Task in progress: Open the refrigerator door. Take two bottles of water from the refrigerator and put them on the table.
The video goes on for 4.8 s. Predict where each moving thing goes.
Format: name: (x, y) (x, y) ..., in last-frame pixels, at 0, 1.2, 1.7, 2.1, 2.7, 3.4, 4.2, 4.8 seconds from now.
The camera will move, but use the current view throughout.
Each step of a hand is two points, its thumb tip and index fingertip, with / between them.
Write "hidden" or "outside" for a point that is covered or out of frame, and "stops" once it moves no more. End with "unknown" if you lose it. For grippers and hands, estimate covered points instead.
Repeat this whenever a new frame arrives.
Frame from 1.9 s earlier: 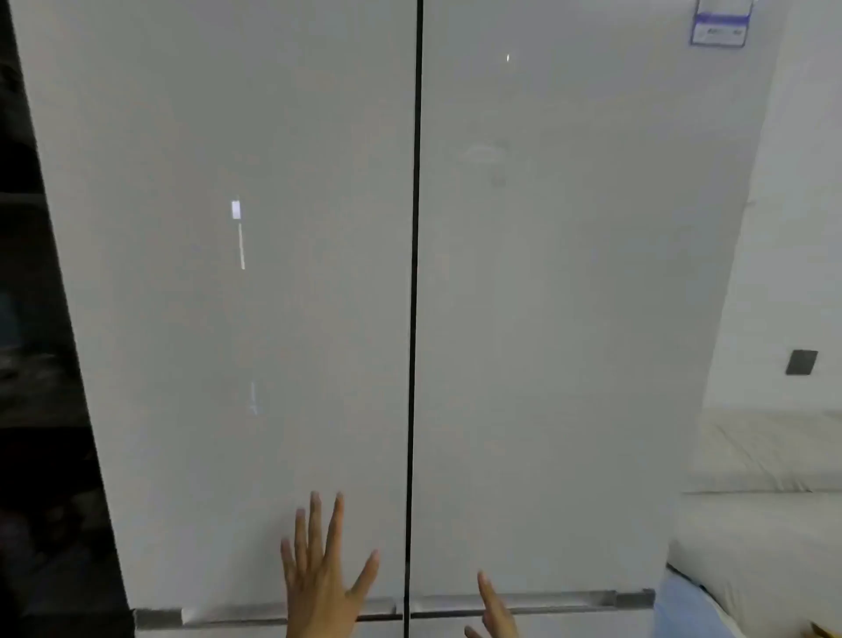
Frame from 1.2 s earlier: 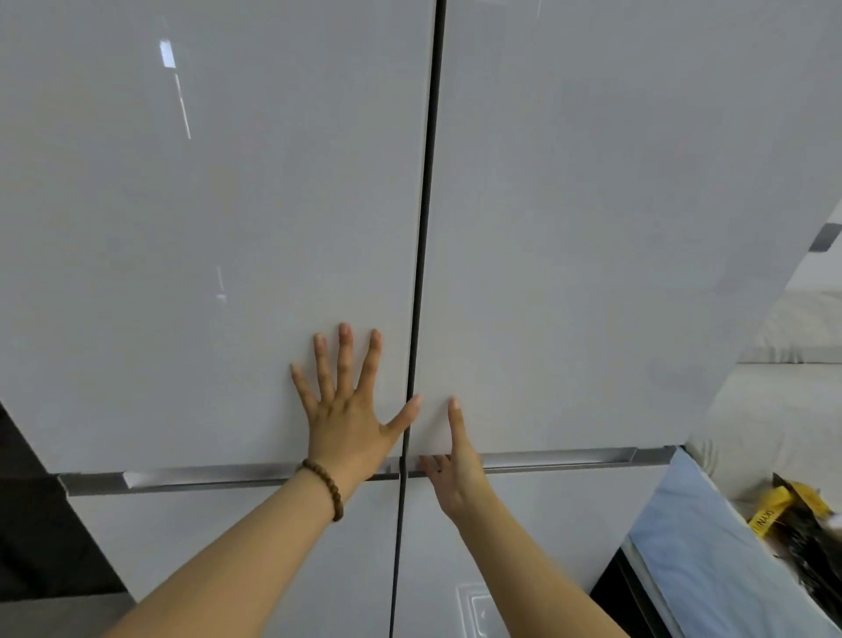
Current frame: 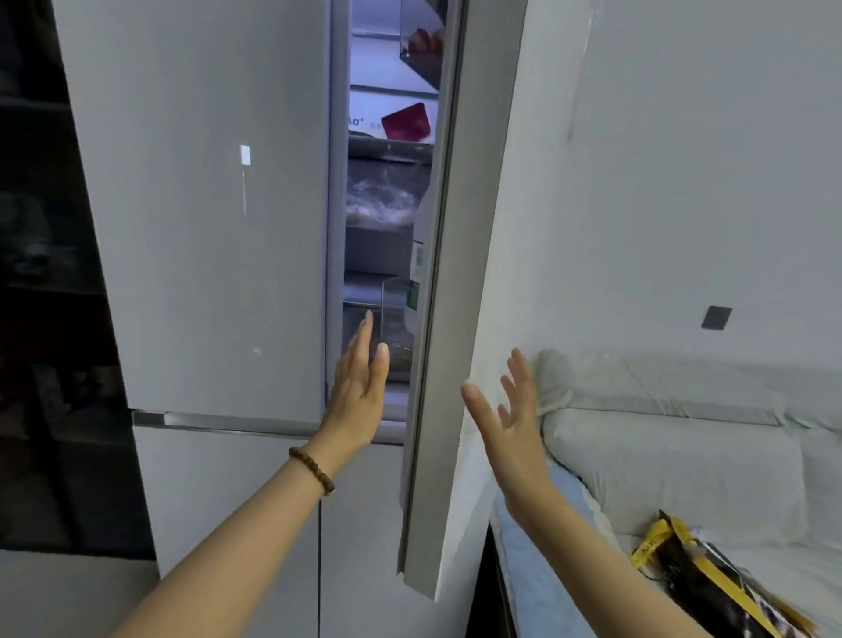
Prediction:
white right-hinged refrigerator door: (493, 276) (672, 134) stops
white left-hinged refrigerator door: (210, 217) (210, 217) (210, 217) (210, 217) (178, 306) (108, 245) outside outside
left hand: (385, 342)/(371, 308) (553, 340)/(542, 306) (251, 373)/(241, 345) (248, 389)/(244, 363) (264, 403)/(255, 375) (193, 373)/(135, 325) outside outside
right hand: (461, 383)/(513, 342) (619, 288)/(692, 226) (326, 379)/(351, 381) (302, 395)/(314, 411) (301, 389)/(319, 400) (264, 335)/(265, 335) outside/(5, 233) outside

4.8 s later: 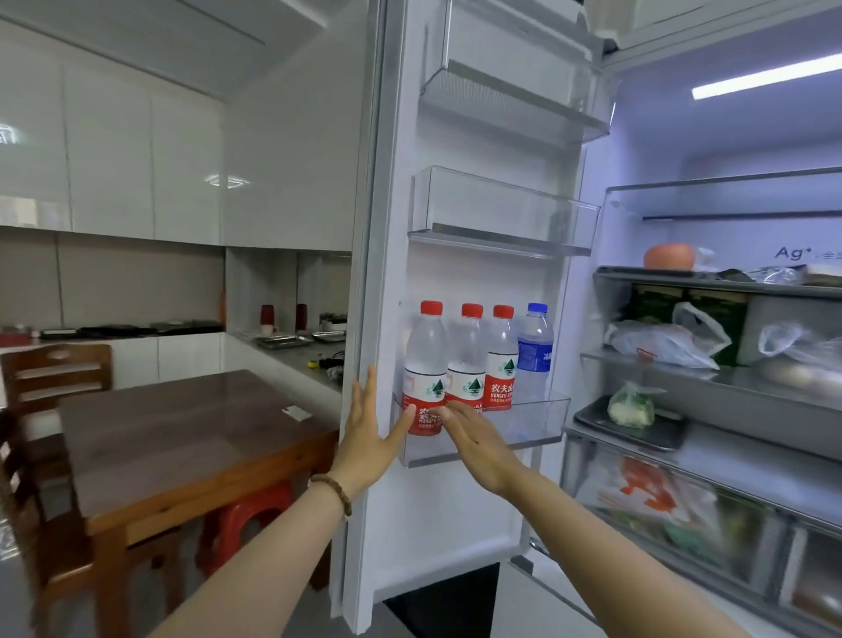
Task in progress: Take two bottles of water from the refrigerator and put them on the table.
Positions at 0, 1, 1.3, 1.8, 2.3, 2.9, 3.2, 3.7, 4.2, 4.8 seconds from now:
white left-hinged refrigerator door: (467, 289) hidden hidden hidden hidden (446, 302) stops
green-capped water bottle: hidden hidden hidden hidden hidden hidden (618, 431) (84, 384) (100, 363) (106, 378)
green-capped water bottle: hidden hidden hidden hidden hidden outside (407, 392) (10, 393) (47, 372) (77, 393)
left hand: (418, 406)/(372, 358) outside unknown
right hand: (443, 408)/(433, 399) outside unknown

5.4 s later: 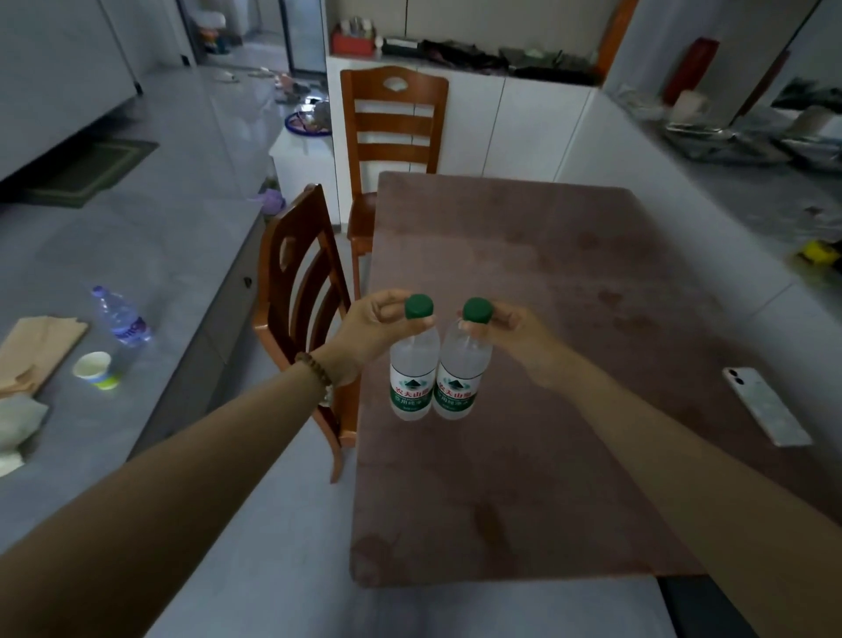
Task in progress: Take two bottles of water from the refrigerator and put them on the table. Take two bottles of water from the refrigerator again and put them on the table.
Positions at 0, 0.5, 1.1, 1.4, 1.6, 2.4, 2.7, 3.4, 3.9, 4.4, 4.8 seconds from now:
green-capped water bottle: (413, 362) (416, 366) (422, 338) stops
left hand: (431, 325)/(427, 306) (435, 330)/(431, 312) (459, 301)/(440, 271) (716, 372)/(694, 301) unknown
right hand: (460, 329)/(456, 314) (466, 338)/(461, 329) (505, 335)/(521, 307) outside unknown

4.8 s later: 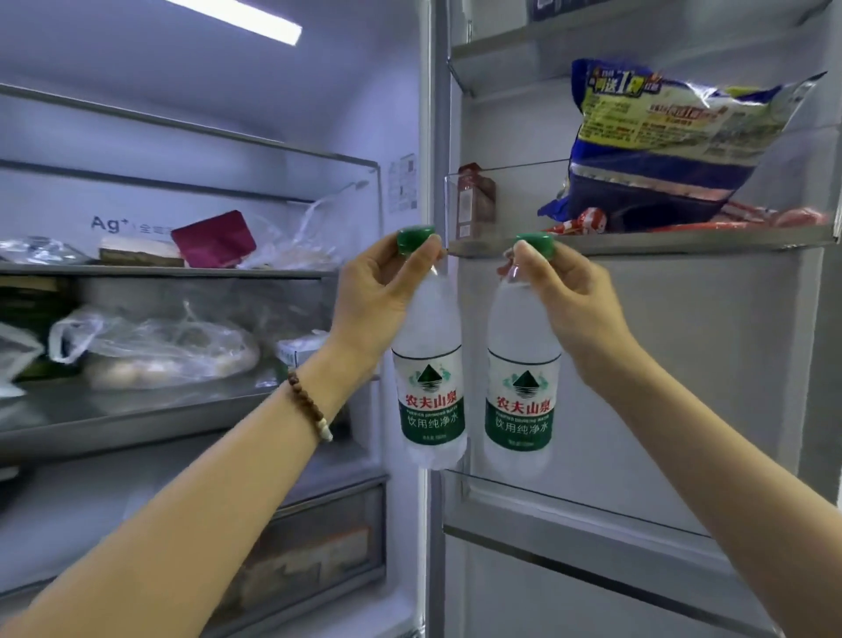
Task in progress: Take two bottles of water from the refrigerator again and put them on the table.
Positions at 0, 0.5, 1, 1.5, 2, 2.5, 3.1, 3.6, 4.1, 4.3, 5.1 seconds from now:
green-capped water bottle: (522, 362) (205, 582) hidden hidden hidden hidden hidden hidden hidden hidden hidden
green-capped water bottle: (428, 353) outside hidden hidden hidden hidden hidden hidden hidden hidden hidden
left hand: (434, 244)/(437, 234) outside unknown
right hand: (518, 248)/(503, 252) (135, 350)/(88, 373) unknown

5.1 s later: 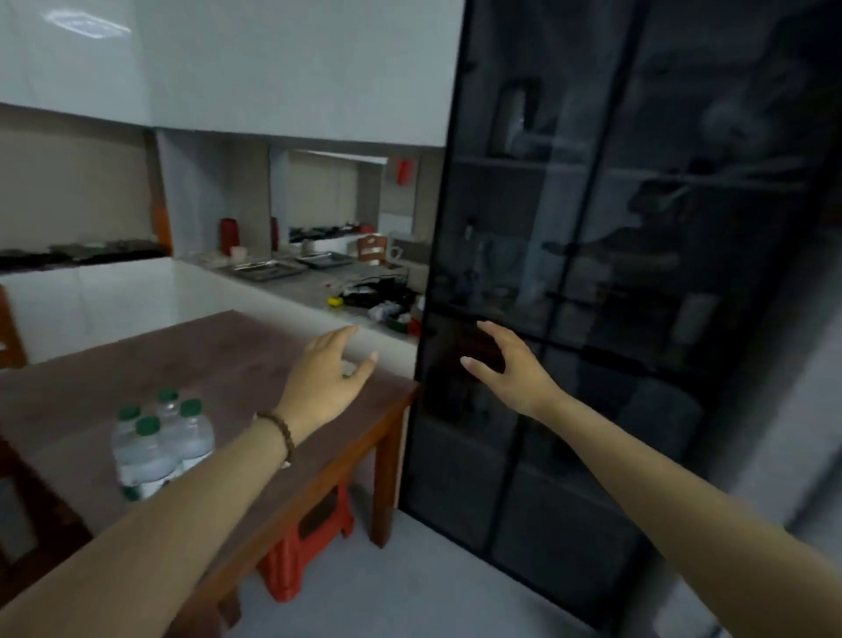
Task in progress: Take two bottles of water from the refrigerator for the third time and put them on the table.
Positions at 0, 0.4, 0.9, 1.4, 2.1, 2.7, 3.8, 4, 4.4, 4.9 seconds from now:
red-capped water bottle: outside outside outside outside outside outside hidden hidden (539, 554) (302, 365)
red-capped water bottle: hidden outside outside outside outside outside hidden hidden (796, 517) (373, 336)
left hand: (375, 350)/(357, 319) outside/(790, 235) outside outside outside outside unknown
right hand: (463, 354)/(478, 316) outside outside outside outside outside outside outside (560, 296)/(526, 257) (320, 299)/(318, 278)

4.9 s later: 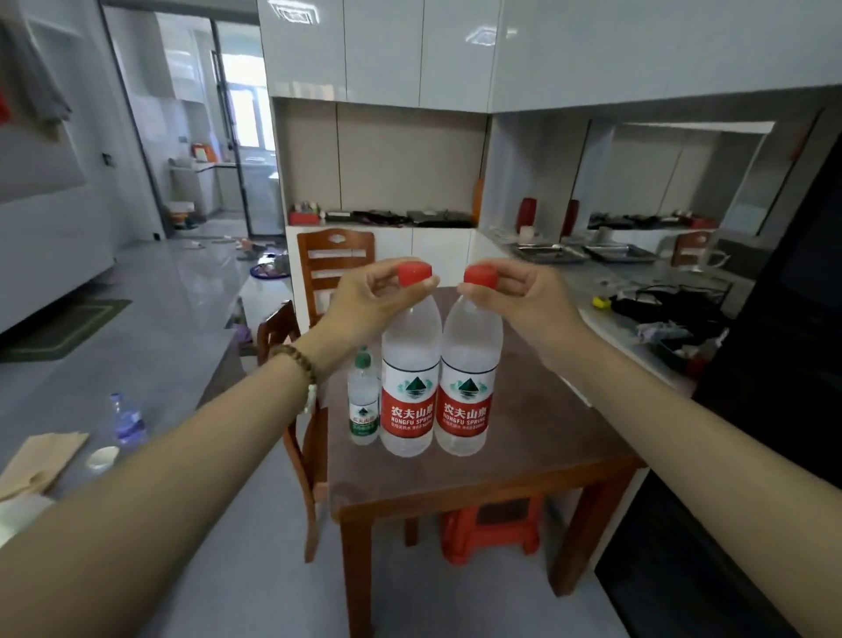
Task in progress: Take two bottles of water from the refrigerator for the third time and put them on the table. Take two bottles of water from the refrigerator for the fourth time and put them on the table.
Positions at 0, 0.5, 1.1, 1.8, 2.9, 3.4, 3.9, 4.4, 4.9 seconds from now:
red-capped water bottle: (410, 362) (436, 334) (424, 354) (419, 368) (416, 367) (411, 363) hidden hidden hidden
red-capped water bottle: (468, 362) (463, 320) (456, 334) (452, 341) (450, 338) (432, 360) hidden hidden hidden
left hand: (434, 282)/(435, 262) (451, 301)/(449, 289) (434, 330)/(429, 320) (430, 345)/(428, 335) (426, 338)/(422, 330) (483, 313)/(482, 302) outside unknown
right hand: (459, 292)/(467, 266) (464, 305)/(467, 290) (446, 333)/(448, 318) (441, 343)/(444, 329) (438, 342)/(439, 333) (541, 332)/(561, 319) unknown

